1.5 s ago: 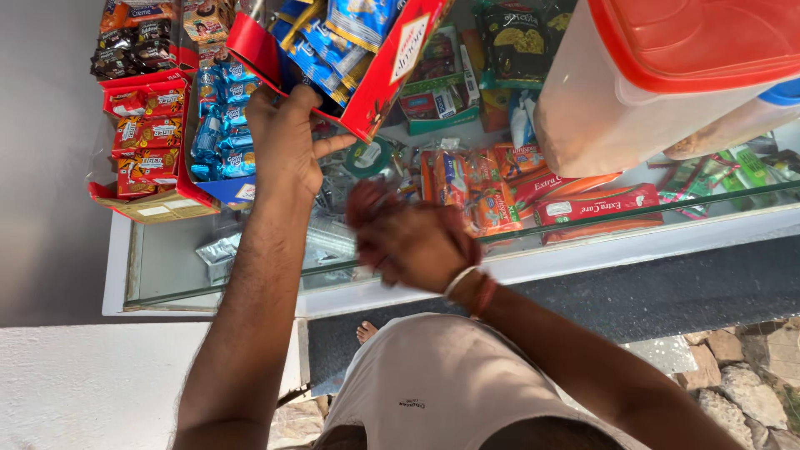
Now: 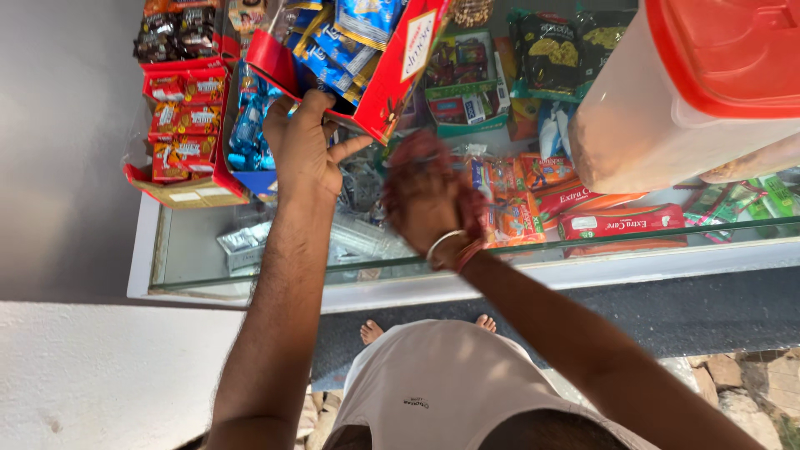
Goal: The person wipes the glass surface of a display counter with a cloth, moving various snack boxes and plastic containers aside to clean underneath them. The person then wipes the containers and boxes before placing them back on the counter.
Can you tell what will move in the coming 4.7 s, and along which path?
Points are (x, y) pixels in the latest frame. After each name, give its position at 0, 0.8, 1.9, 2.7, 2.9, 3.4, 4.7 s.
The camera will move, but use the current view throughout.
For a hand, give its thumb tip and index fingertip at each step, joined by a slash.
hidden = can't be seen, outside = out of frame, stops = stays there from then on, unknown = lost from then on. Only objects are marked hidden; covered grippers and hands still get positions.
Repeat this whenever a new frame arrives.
red snack box of blue packets: (350, 60) (342, 15) (422, 99) (372, 109) stops
maroon cloth: (428, 188) (422, 151) (526, 77) (464, 139) (461, 142) (514, 157) (454, 67)
left hand: (325, 94)/(312, 84) (317, 80)/(303, 68) (400, 157)/(377, 139) (399, 161)/(354, 165) (413, 168)/(403, 147) (463, 177)/(464, 165) (454, 196)/(455, 187)
right hand: (394, 209)/(397, 177) (388, 164)/(381, 133) (479, 88)/(501, 59) (428, 157)/(424, 116) (428, 160)/(425, 121) (477, 168)/(488, 131) (436, 81)/(426, 60)

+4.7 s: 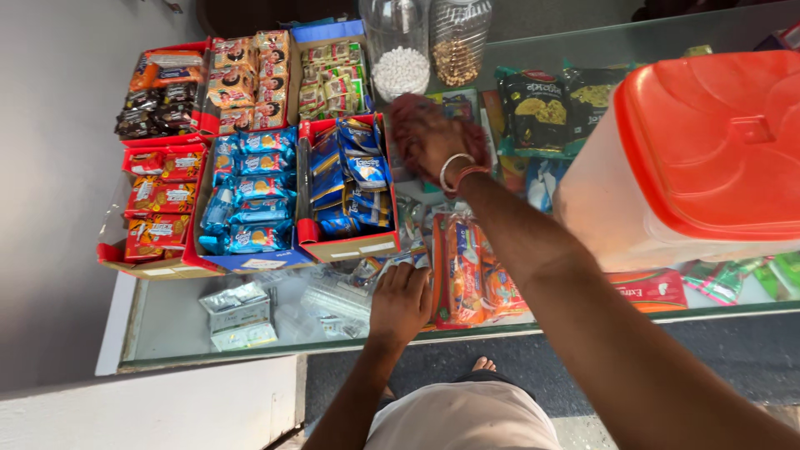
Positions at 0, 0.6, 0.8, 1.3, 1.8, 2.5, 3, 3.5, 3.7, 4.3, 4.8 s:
maroon cloth: (431, 135) (453, 217) (453, 255) (378, 332) (310, 329) (455, 254) (574, 310) outside (794, 153) (721, 132) (645, 149)
translucent container with red lid: (694, 165) (694, 165) (694, 165) (694, 165) (694, 165) (694, 165) (671, 158) (631, 144) (613, 138) (602, 135) (613, 137)
left hand: (426, 281)/(426, 272) (423, 281)/(424, 267) (419, 289)/(418, 280) (253, 367)/(253, 359) (277, 337)/(277, 328) (566, 280)/(538, 226) (691, 240)/(650, 134) (612, 200)/(575, 122) (572, 179)/(556, 139) (549, 152)/(542, 156) (541, 162)/(549, 155)
right hand: (414, 149)/(403, 128) (426, 234)/(433, 200) (429, 278)/(428, 240) (375, 378)/(350, 352) (292, 364)/(271, 340) (454, 276)/(462, 236) (555, 303)/(546, 279) outside (770, 158)/(775, 84) (694, 132)/(684, 97) (591, 216)/(572, 157)

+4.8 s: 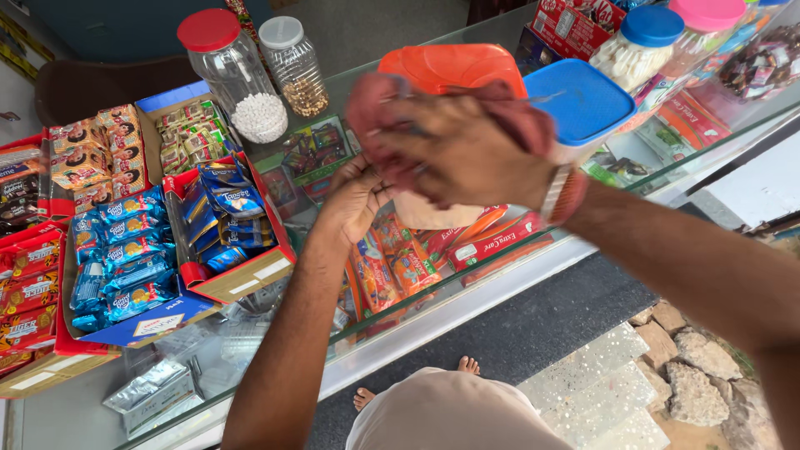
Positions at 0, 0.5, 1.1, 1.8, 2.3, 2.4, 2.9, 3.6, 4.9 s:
maroon cloth: (431, 125) (453, 56) (409, 128) (438, 117) (502, 107) (501, 106) (432, 117) (444, 131) (553, 124)
translucent container with red lid: (448, 127) (441, 130) (430, 123) (413, 122) (417, 117) stops
left hand: (386, 159)/(391, 152) (379, 164)/(384, 166) (384, 172)/(384, 166) (374, 164)/(371, 167) (367, 156)/(368, 150) (364, 146)/(360, 141) (355, 131)/(361, 130) (360, 126)/(362, 132) (356, 113)/(369, 114)
right hand: (420, 185)/(387, 145) (439, 61)/(416, 33) (394, 172)/(360, 140) (427, 156)/(401, 133) (508, 130)/(484, 99) (501, 135)/(485, 100) (401, 160)/(369, 106) (415, 169)/(398, 145) (528, 158)/(525, 119)

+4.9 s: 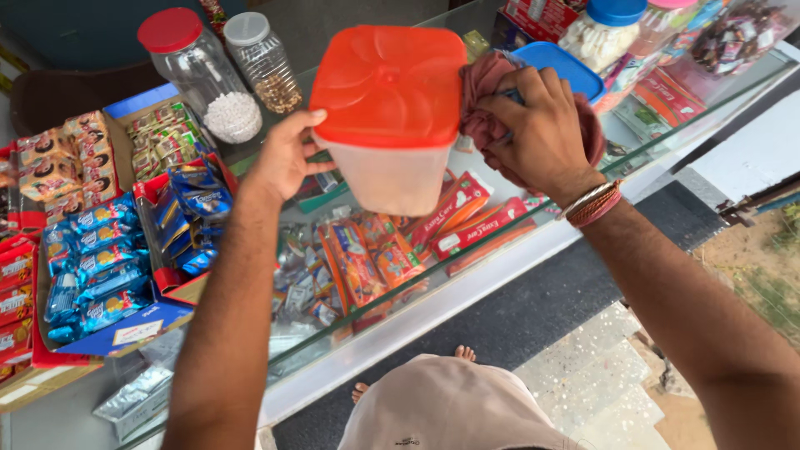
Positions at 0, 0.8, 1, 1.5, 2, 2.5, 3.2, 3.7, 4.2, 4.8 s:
maroon cloth: (510, 112) (463, 142) (503, 112) (446, 133) (442, 102) (430, 81) (413, 65) (355, 95) (438, 78) (482, 123)
translucent container with red lid: (389, 112) (396, 135) (397, 133) (392, 137) (391, 138) (386, 143) (408, 142) (398, 156) (407, 153) (391, 164)
left hand: (315, 114)/(332, 113) (343, 109)/(337, 94) (342, 106)/(336, 92) (337, 106)/(335, 88) (337, 104)/(336, 88) (330, 104)/(333, 85) (322, 113)/(332, 119) (286, 116)/(302, 112) (304, 116)/(287, 126) (336, 115)/(322, 118)
right hand: (489, 149)/(481, 109) (454, 186)/(457, 158) (485, 139)/(495, 108) (440, 177)/(440, 134) (417, 130)/(410, 105) (402, 110)/(386, 64) (365, 65)/(355, 45) (305, 109)/(288, 114) (398, 61)/(388, 67) (466, 80)/(443, 83)

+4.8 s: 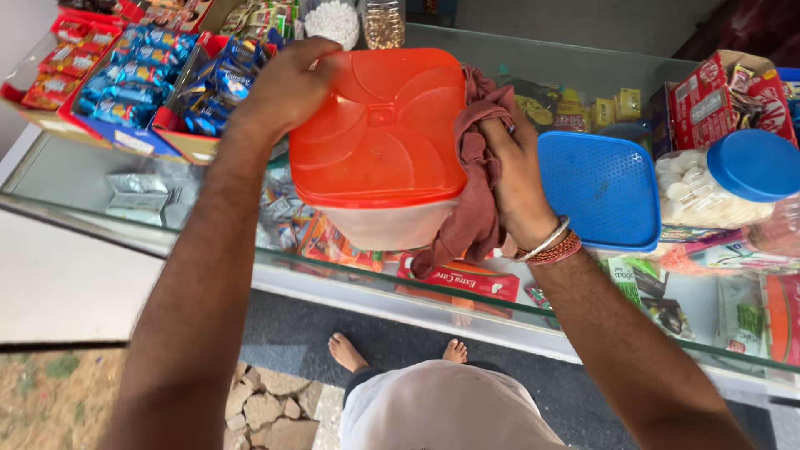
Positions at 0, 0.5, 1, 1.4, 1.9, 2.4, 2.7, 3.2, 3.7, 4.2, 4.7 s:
maroon cloth: (479, 169) (473, 170) (460, 177) (475, 138) (435, 191) (434, 189) (401, 190) (458, 198) (469, 197) (455, 219) (464, 177)
translucent container with red lid: (381, 144) (380, 148) (379, 148) (390, 129) (391, 128) (393, 126) (396, 122) (392, 130) (393, 130) (396, 128) (380, 130)
left hand: (344, 60)/(345, 57) (380, 61)/(364, 50) (383, 58)/(372, 43) (403, 81)/(400, 32) (410, 79)/(404, 30) (412, 75)/(407, 22) (412, 74)/(409, 23) (408, 78)/(405, 30) (409, 82)/(411, 33) (413, 81)/(411, 31) (414, 93)/(416, 18)
right hand: (486, 111)/(471, 99) (490, 130)/(501, 99) (474, 136)/(471, 107) (467, 77)/(454, 65) (444, 183)/(491, 160) (388, 204)/(418, 181) (335, 212)/(325, 186) (461, 193)/(478, 174) (471, 200)/(480, 173) (480, 189)/(490, 165) (489, 117)/(490, 98)

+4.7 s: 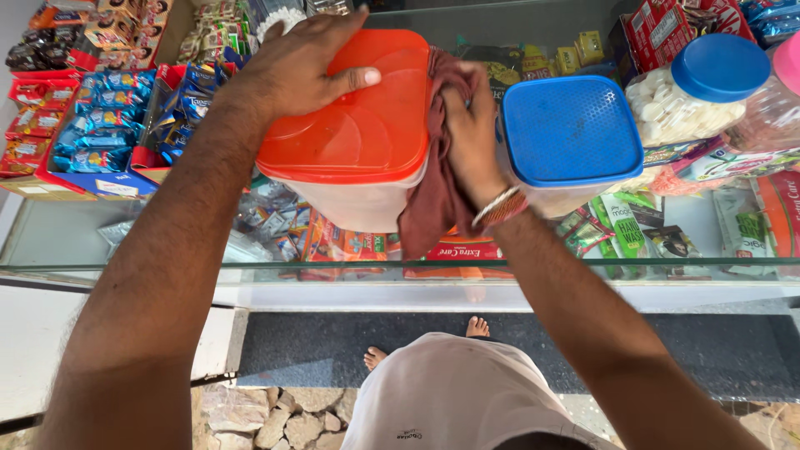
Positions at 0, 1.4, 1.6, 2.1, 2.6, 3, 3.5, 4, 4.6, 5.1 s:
maroon cloth: (440, 150) (427, 137) (435, 147) (396, 185) (415, 140) (429, 142) (423, 164) (421, 136) (418, 147) (392, 167)
translucent container with red lid: (350, 125) (350, 133) (346, 132) (349, 135) (344, 137) (336, 133) (341, 135) (332, 139) (329, 136) (323, 139)
left hand: (373, 81)/(358, 10) (378, 78)/(374, 26) (378, 82)/(375, 30) (380, 87)/(378, 34) (381, 90)/(371, 22) (375, 85)/(319, 22) (390, 96)/(339, 15) (367, 71)/(358, 30) (369, 73)/(365, 33) (365, 73)/(373, 41)
right hand: (449, 86)/(447, 68) (404, 192)/(395, 163) (420, 133)/(410, 106) (366, 226)/(362, 198) (420, 123)/(422, 97) (438, 79)/(421, 53) (430, 162)/(424, 115) (411, 83)/(400, 51) (421, 123)/(414, 105) (383, 183)/(380, 158)

